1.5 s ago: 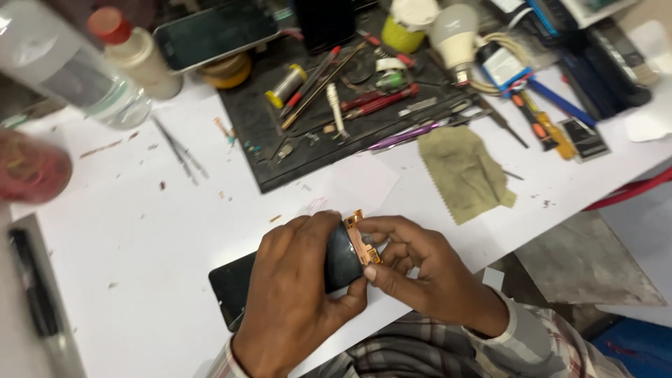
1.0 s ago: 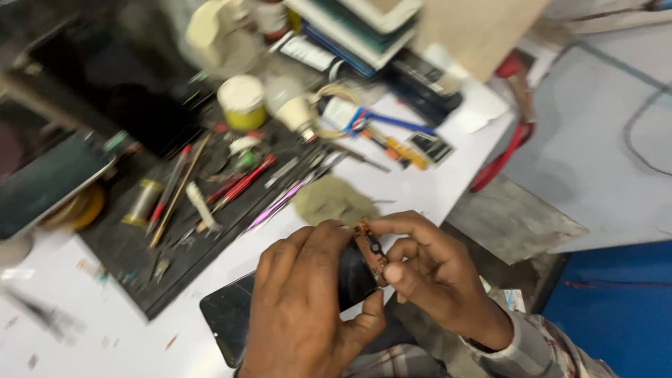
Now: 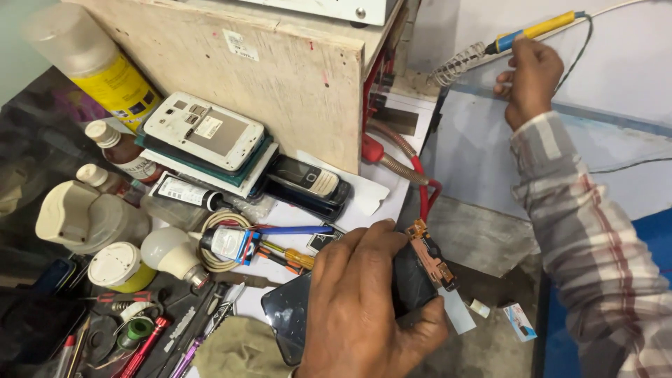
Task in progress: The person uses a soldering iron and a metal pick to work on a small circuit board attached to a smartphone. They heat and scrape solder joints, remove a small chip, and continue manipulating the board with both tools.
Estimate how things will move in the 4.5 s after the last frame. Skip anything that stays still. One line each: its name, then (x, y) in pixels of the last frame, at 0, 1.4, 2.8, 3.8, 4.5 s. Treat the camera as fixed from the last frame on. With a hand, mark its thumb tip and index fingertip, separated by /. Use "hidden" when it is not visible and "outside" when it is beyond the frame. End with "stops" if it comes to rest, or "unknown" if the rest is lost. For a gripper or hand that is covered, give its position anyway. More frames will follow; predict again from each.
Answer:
black phone screen with orange circuit board: (352, 299) outside outside outside outside
yellow and blue soldering iron: (514, 39) (394, 264) outside outside outside
left hand: (429, 296)/(397, 232) outside outside outside outside
right hand: (519, 18)/(513, 31) (422, 230)/(409, 261) outside outside outside

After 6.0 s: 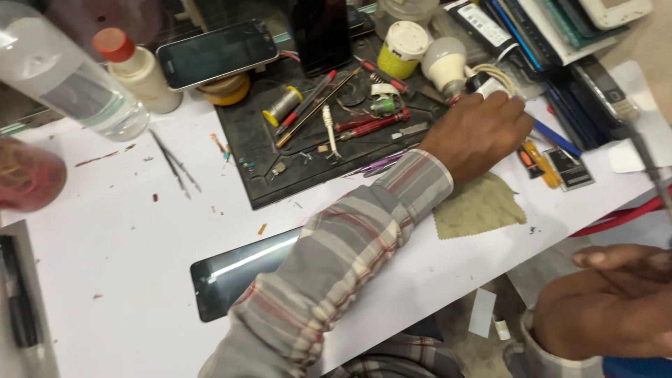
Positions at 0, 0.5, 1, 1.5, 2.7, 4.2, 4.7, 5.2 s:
yellow and blue soldering iron: (666, 215) (558, 242) (496, 239) (499, 236) (526, 240) (469, 230) stops
flat metal file: hidden (359, 138) (340, 176) (394, 166) (407, 165) (408, 166) (389, 177) (390, 175)
left hand: (513, 133)/(516, 125) (317, 122)/(311, 115) (289, 189)/(284, 186) (362, 191)/(354, 183) (387, 191)/(374, 180) (374, 163)/(370, 154) (344, 195)/(341, 196) (343, 195)/(339, 198)
right hand: (671, 291)/(638, 249) (552, 262)/(574, 231) (487, 242)/(507, 222) (486, 235)/(508, 219) (514, 236)/(535, 224) (450, 220)/(467, 211) (450, 226)/(451, 210) (444, 225)/(448, 212)

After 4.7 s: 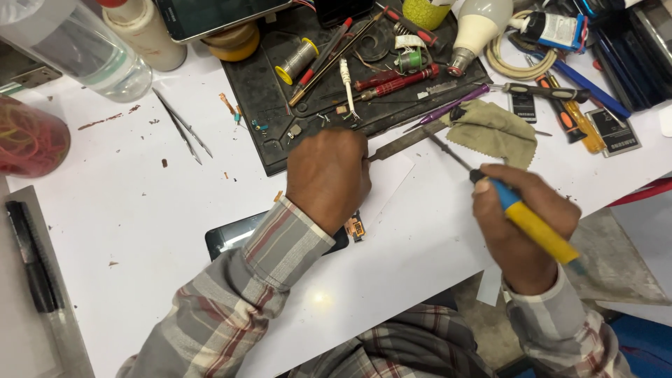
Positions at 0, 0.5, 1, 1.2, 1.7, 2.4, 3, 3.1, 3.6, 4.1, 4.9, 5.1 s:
black phone screen with orange circuit board: (276, 233) (276, 233) (276, 233) (276, 233) (276, 233) (276, 236) (283, 239) (284, 238) (281, 239) (280, 239) (277, 251) (320, 256)
yellow and blue soldering iron: (502, 197) (497, 199) (481, 214) (481, 209) (462, 218) (482, 215) (484, 232) (481, 233) (480, 232) (478, 231) (497, 217) (517, 211)
left hand: (359, 159)/(355, 161) (358, 160)/(354, 163) (348, 163)/(352, 164) (345, 167)/(348, 166) (341, 166)/(343, 166) (319, 261)/(308, 199) (325, 265)/(315, 198) (324, 264)/(314, 197) (321, 263)/(311, 196) (321, 263)/(311, 197) (325, 233)/(307, 203) (319, 213)/(306, 187)
right hand: (475, 192)/(477, 175) (470, 191)/(474, 177) (469, 197)/(473, 183) (462, 196)/(467, 180) (452, 195)/(458, 184) (466, 222)/(473, 199) (476, 242)/(477, 220) (475, 244)/(479, 218) (472, 241)/(476, 222) (470, 241)/(473, 223) (491, 221)/(497, 208) (506, 216)/(515, 203)

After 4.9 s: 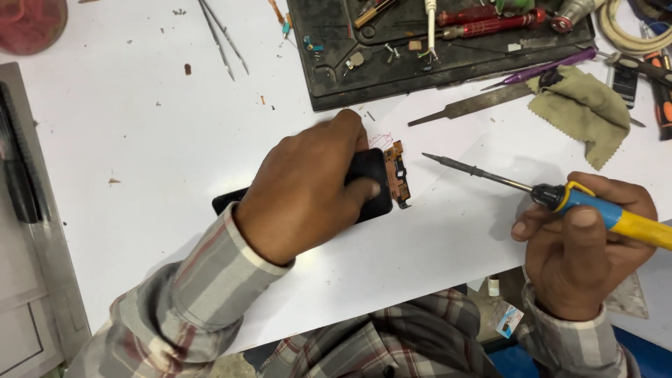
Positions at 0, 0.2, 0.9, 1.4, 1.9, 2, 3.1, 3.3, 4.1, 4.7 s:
black phone screen with orange circuit board: (308, 200) (355, 215) (392, 175) (451, 169) (460, 162) (458, 162) (452, 161) stops
yellow and blue soldering iron: (583, 207) (608, 205) (649, 192) (646, 217) (622, 211) (619, 211) (533, 277) (528, 275) (503, 275) (503, 272)
left hand: (372, 188)/(359, 148) (371, 163)/(360, 129) (330, 145)/(323, 136) (432, 226)/(435, 204) (413, 210)/(406, 202) (388, 213)/(379, 201) (357, 175)/(355, 177) stops
right hand: (579, 209)/(581, 196) (597, 207)/(603, 194) (648, 208)/(629, 190) (640, 226)/(636, 207) (620, 221)/(617, 206) (615, 218)/(621, 204) (533, 239)/(507, 244) (524, 251)/(507, 249) (483, 271)/(504, 248) (481, 273)/(495, 253)

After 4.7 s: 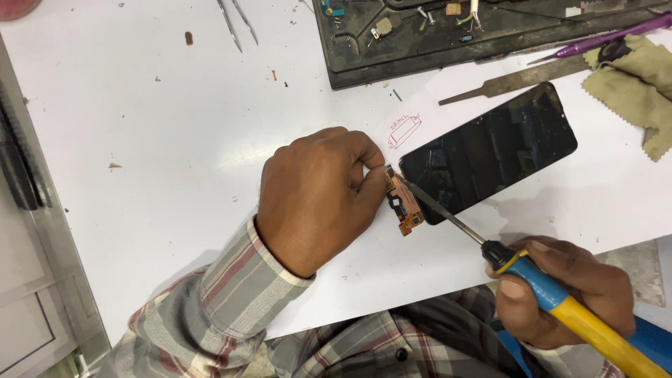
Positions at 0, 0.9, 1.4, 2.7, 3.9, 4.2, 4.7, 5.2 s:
black phone screen with orange circuit board: (483, 156) (486, 157) (491, 158) (508, 171) (490, 157) (349, 180) (388, 169) (368, 174)
yellow and blue soldering iron: (530, 278) (533, 283) (546, 286) (648, 275) outside outside (649, 242) (640, 206)
white paper slip with red sketch: (442, 122) (442, 122) (442, 122) (306, 152) (203, 171) stops
left hand: (375, 175)/(370, 175) (378, 175)/(373, 175) (386, 170)/(376, 160) (231, 145)/(212, 91) (484, 185)/(472, 190) (358, 208)/(350, 224) (413, 232)/(396, 222) (439, 207)/(450, 106)
right hand: (506, 278)/(522, 256) (518, 275)/(517, 260) (532, 277)/(532, 257) (655, 269)/outside outside outside (644, 243)/(654, 219) (612, 202)/(629, 178)

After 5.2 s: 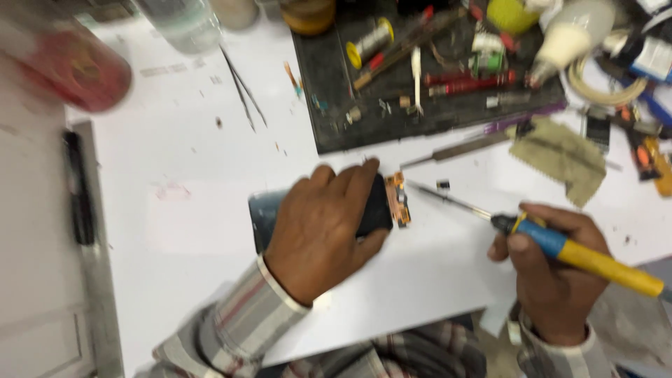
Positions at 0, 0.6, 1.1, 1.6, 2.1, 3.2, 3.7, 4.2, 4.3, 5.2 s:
yellow and blue soldering iron: (538, 237) (523, 236) (525, 238) (528, 237) (532, 240) (536, 266) stops
left hand: (380, 240)/(374, 164) (379, 241)/(371, 162) (377, 245)/(371, 165) (378, 242)/(372, 168) (376, 241)/(370, 162) (389, 236)/(376, 182) (396, 232)/(376, 180) (396, 241)/(377, 182) stops
right hand: (515, 235)/(529, 216) (507, 229)/(516, 214) (509, 231)/(519, 220) (511, 229)/(521, 221) (519, 228)/(527, 229) (514, 254)/(543, 239) (506, 252)/(535, 239) stops

